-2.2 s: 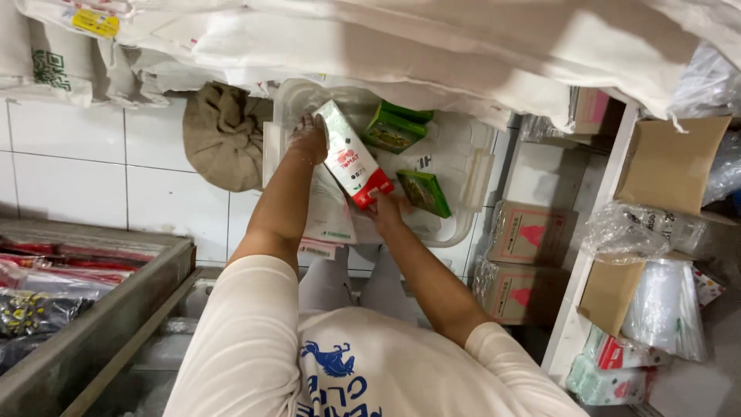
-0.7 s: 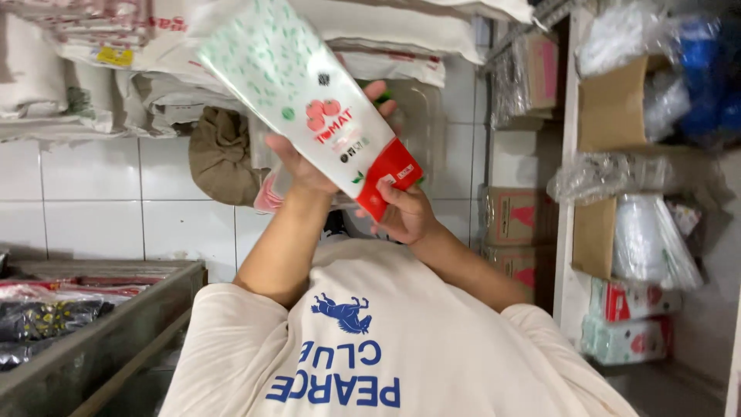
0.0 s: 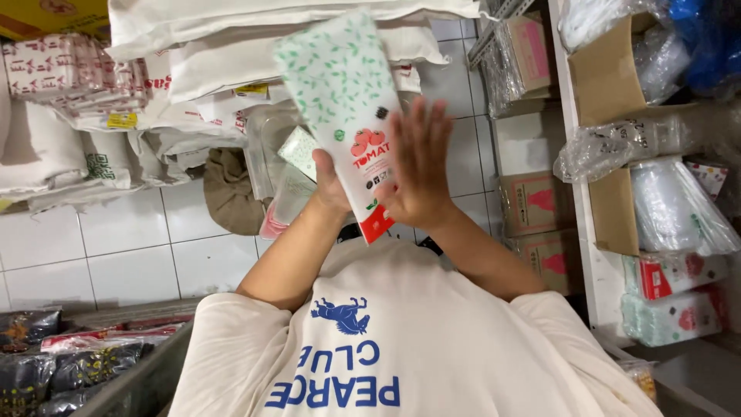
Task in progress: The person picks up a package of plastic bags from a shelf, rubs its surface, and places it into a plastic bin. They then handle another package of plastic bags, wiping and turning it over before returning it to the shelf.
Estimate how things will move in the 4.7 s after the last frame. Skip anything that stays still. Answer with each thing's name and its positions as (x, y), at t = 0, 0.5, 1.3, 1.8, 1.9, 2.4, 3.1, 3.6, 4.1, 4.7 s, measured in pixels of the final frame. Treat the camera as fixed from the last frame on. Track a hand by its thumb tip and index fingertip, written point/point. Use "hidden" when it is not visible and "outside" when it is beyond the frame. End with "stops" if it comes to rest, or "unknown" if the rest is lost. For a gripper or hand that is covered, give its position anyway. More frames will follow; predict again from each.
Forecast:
white and red TOMAT plastic bag pack: (351, 122) (398, 138) (546, 109) (552, 140) (553, 150) (605, 183) (644, 196) outside outside outside
left hand: (311, 155)/(383, 110) (367, 166)/(415, 148) (540, 254)/(561, 190) (560, 209)/(588, 138) (580, 226)/(627, 163) (650, 212)/(683, 132) (648, 153)/(660, 142) outside outside outside
right hand: (369, 194)/(390, 128) (376, 191)/(376, 108) (582, 162)/(520, 92) (612, 168)/(546, 108) (617, 171)/(552, 113) (661, 222)/(600, 170) (648, 250)/(654, 213) outside outside outside

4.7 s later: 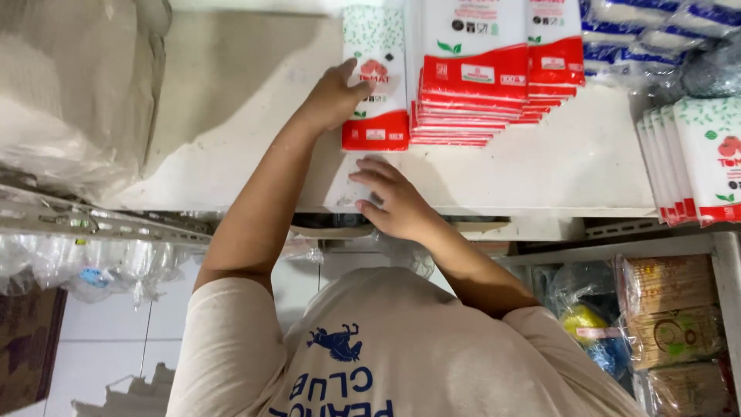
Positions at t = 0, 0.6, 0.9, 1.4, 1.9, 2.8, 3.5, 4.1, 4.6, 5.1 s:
white and red TOMAT plastic bag pack: (374, 76) (373, 75) (376, 75) (367, 106) stops
left hand: (368, 84)/(350, 59) (370, 93)/(350, 70) (361, 152)/(356, 127) (360, 309)/(363, 297) outside outside outside outside outside outside
right hand: (361, 203)/(353, 176) (357, 197)/(359, 168) (378, 215)/(376, 205) (420, 270)/(409, 255) (417, 372)/(399, 366) outside outside outside outside outside

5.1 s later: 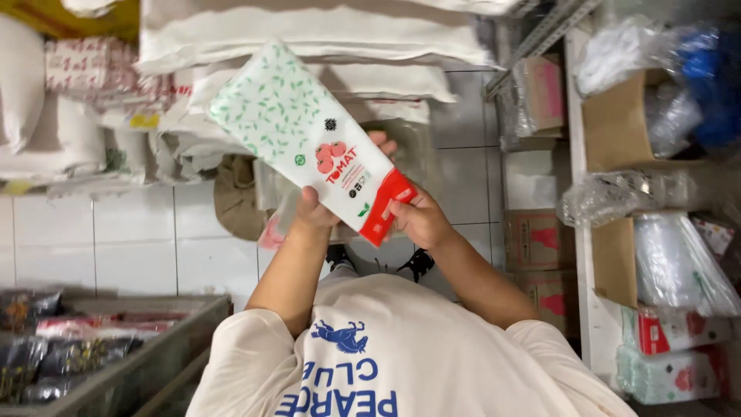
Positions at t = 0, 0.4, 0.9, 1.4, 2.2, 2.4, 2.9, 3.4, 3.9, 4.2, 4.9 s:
white and red TOMAT plastic bag pack: (315, 145) (453, 152) (529, 230) (542, 201) (604, 246) (594, 248) (609, 278) (669, 260) (697, 202) outside outside
left hand: (308, 197)/(360, 132) (481, 217)/(524, 195) (581, 266)/(584, 264) (627, 263)/(630, 242) (696, 311)/(727, 258) (714, 339)/outside outside outside outside outside outside
right hand: (396, 199)/(385, 178) (464, 275)/(488, 222) (655, 299)/(696, 240) (671, 293)/(698, 240) outside/(733, 255) outside/(729, 258) outside/(740, 292) outside outside outside outside

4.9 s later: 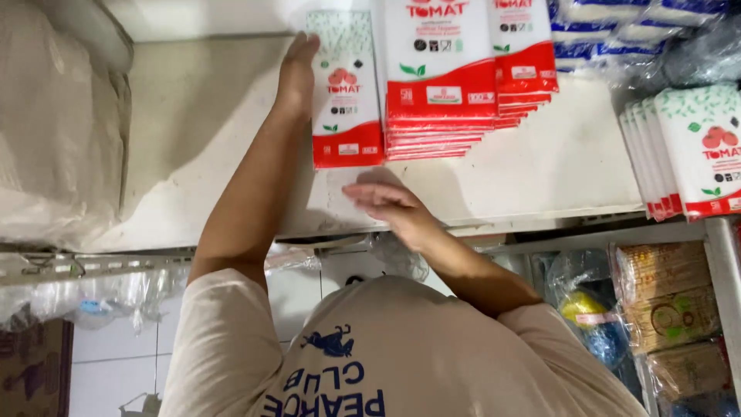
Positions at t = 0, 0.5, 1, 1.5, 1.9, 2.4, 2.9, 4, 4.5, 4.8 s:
white and red TOMAT plastic bag pack: (344, 88) (353, 82) (318, 97) stops
left hand: (314, 45)/(312, 38) (327, 43)/(323, 32) (316, 241)/(303, 218) (397, 347)/(379, 330) outside outside outside outside outside outside
right hand: (370, 211)/(354, 187) (348, 195)/(345, 179) (404, 226)/(395, 220) (460, 262)/(447, 251) (461, 340)/(447, 333) outside outside outside outside outside

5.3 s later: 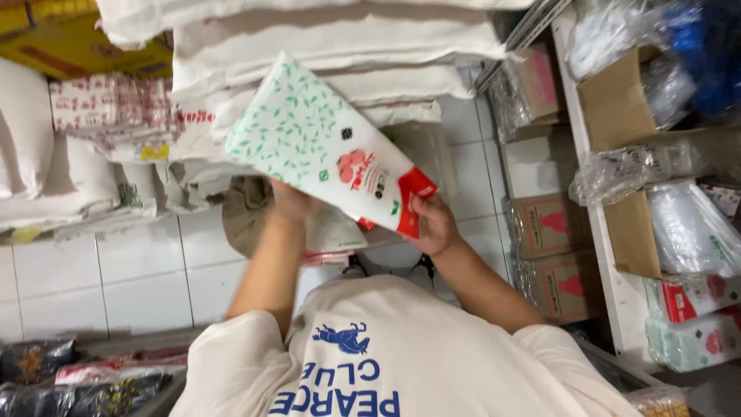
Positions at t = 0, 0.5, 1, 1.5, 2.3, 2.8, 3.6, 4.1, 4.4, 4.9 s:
white and red TOMAT plastic bag pack: (330, 151) (431, 141) (543, 116) (564, 155) (678, 140) (688, 183) outside outside outside outside
left hand: (257, 171)/(295, 104) (422, 164)/(481, 114) (528, 101)/(571, 97) (569, 144)/(605, 147) (721, 275)/outside (735, 243)/outside outside outside outside outside
right hand: (413, 195)/(394, 173) (513, 208)/(527, 175) (595, 160)/(664, 106) (669, 130)/(727, 72) (740, 189)/(668, 122) outside outside outside outside outside

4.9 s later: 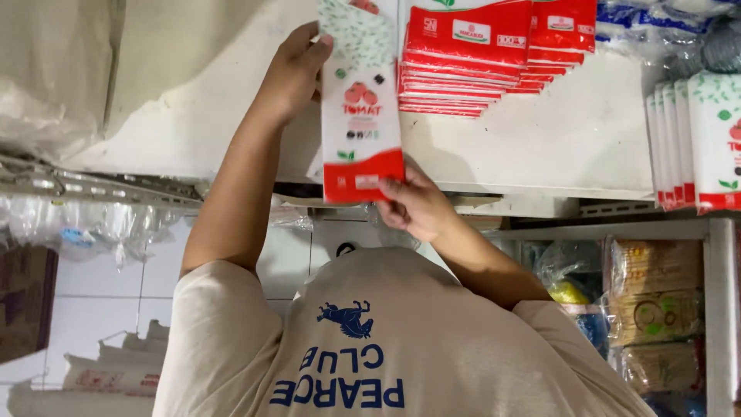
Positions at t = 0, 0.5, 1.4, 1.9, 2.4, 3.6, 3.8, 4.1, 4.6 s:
white and red TOMAT plastic bag pack: (360, 98) (376, 21) (345, 38) (345, 38) (345, 38) hidden hidden hidden hidden
left hand: (324, 45)/(326, 31) outside (258, 161)/(263, 150) (239, 316)/(260, 320) outside outside outside outside outside
right hand: (385, 182)/(372, 174) (404, 131)/(394, 105) (347, 174)/(332, 155) (312, 279)/(288, 269) (301, 378)/(285, 383) outside outside outside outside

